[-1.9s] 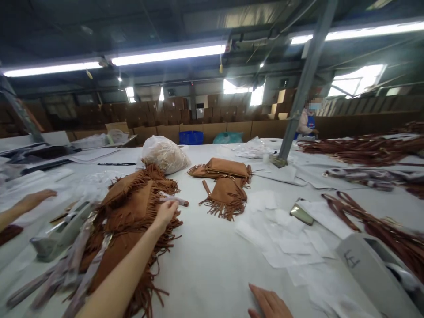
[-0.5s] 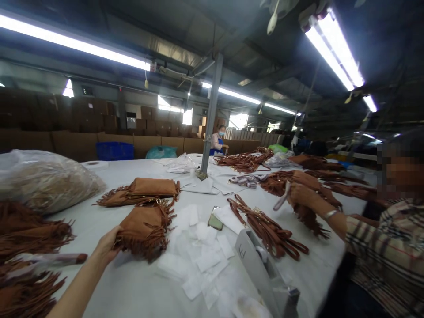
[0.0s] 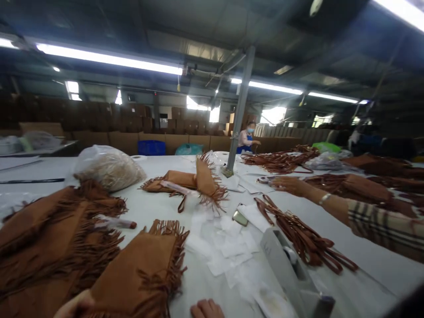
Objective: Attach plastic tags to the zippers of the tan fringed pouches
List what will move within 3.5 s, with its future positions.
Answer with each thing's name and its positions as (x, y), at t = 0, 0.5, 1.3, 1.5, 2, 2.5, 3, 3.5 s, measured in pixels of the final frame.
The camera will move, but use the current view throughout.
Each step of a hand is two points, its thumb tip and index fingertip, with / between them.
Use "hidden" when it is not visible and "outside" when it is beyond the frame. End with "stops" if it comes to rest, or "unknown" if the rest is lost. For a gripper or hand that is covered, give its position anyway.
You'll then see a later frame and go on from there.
tan fringed pouch: hidden outside outside outside outside outside (129, 308) (131, 303)

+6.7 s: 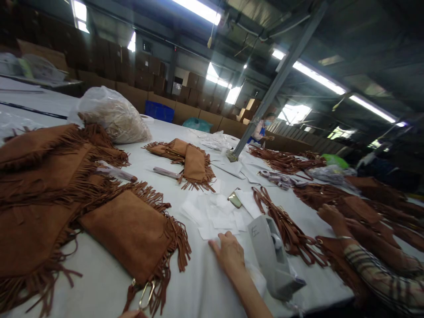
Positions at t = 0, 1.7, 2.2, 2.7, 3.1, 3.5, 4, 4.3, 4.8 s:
long translucent plastic sleeve: hidden hidden (146, 304) outside outside outside (179, 308) (180, 306) (184, 317)

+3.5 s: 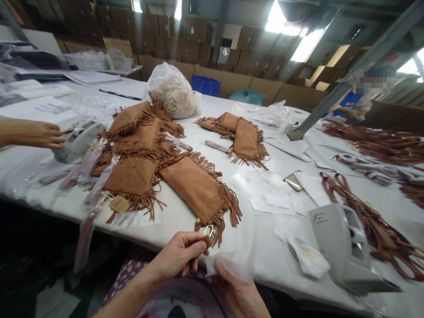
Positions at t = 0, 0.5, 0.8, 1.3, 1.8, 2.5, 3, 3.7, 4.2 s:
tan fringed pouch: (193, 186) (194, 187) (193, 187) (193, 187) (194, 186) (191, 191) (190, 190) (189, 196) (187, 201)
long translucent plastic sleeve: (229, 266) (243, 251) (242, 251) (248, 260) (242, 262) (219, 281) (150, 287) (159, 266) hidden
left hand: (209, 241)/(210, 251) (213, 257)/(210, 273) (214, 257)/(211, 273) (212, 259)/(218, 241) (210, 262)/(213, 231) (178, 236)/(184, 251) (160, 283)/(159, 292) (161, 262)/(144, 282) (165, 254)/(164, 274)
right hand: (217, 259)/(216, 255) (229, 245)/(224, 242) (228, 248)/(223, 250) (225, 254)/(225, 239) (217, 257)/(217, 253) (197, 264)/(192, 259) (203, 239)/(194, 230) (186, 249)/(180, 247) (184, 251)/(180, 239)

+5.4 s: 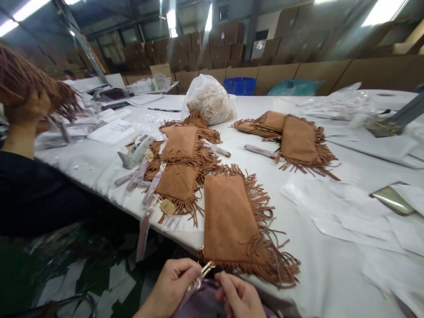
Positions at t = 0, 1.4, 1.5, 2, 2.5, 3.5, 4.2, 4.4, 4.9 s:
tan fringed pouch: (231, 217) (229, 219) (229, 220) (232, 208) stops
long translucent plastic sleeve: (191, 288) (200, 284) (203, 283) (196, 299) (195, 303) (195, 287) (206, 268) (206, 268) (211, 267)
left hand: (202, 267)/(202, 283) (208, 268)/(203, 291) (212, 265)/(206, 289) (223, 251)/(224, 268) (215, 267)/(216, 261) (206, 262)/(209, 278) (205, 264)/(208, 276) (205, 261)/(205, 277) (205, 276)/(214, 265)
right hand: (218, 268)/(214, 289) (210, 264)/(209, 279) (210, 264)/(210, 283) (219, 250)/(223, 264) (222, 253)/(223, 277) (209, 255)/(214, 276) (207, 257)/(211, 273) (206, 258)/(210, 273) (209, 257)/(213, 271)

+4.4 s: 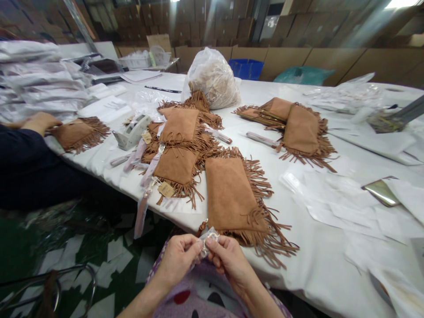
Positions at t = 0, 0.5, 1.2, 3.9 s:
long translucent plastic sleeve: (205, 246) (209, 245) (194, 255) hidden
left hand: (204, 240)/(203, 253) (204, 253)/(212, 243) (166, 276)/(178, 262) unknown
right hand: (205, 237)/(209, 250) (208, 237)/(211, 248) (218, 227)/(223, 247) outside

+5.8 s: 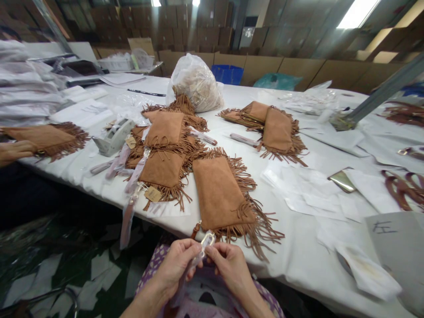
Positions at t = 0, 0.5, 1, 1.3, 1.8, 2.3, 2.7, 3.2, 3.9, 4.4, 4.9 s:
tan fringed pouch: (219, 192) (220, 193) (220, 193) (222, 197) (221, 197) (221, 200) (225, 198) (222, 198) (222, 198) hidden hidden
long translucent plastic sleeve: (193, 264) (204, 250) (205, 256) (197, 279) (202, 266) (209, 266) (216, 267) (219, 260) hidden hidden hidden
left hand: (203, 242)/(202, 254) (203, 248)/(205, 256) (205, 245)/(195, 240) (203, 244)/(200, 253) (203, 247)/(203, 243) (201, 256)/(200, 260) (221, 246)/(228, 229) (229, 233)/(231, 233) (231, 231)/(229, 234) unknown
right hand: (208, 244)/(210, 259) (209, 250)/(215, 232) (213, 247)/(216, 232) (214, 244)/(213, 247) (230, 259)/(226, 245) (203, 259)/(195, 246) (230, 251)/(222, 242) (347, 261)/(360, 254) (346, 219)/(341, 214) (341, 216)/(334, 214) (341, 208)/(335, 209)

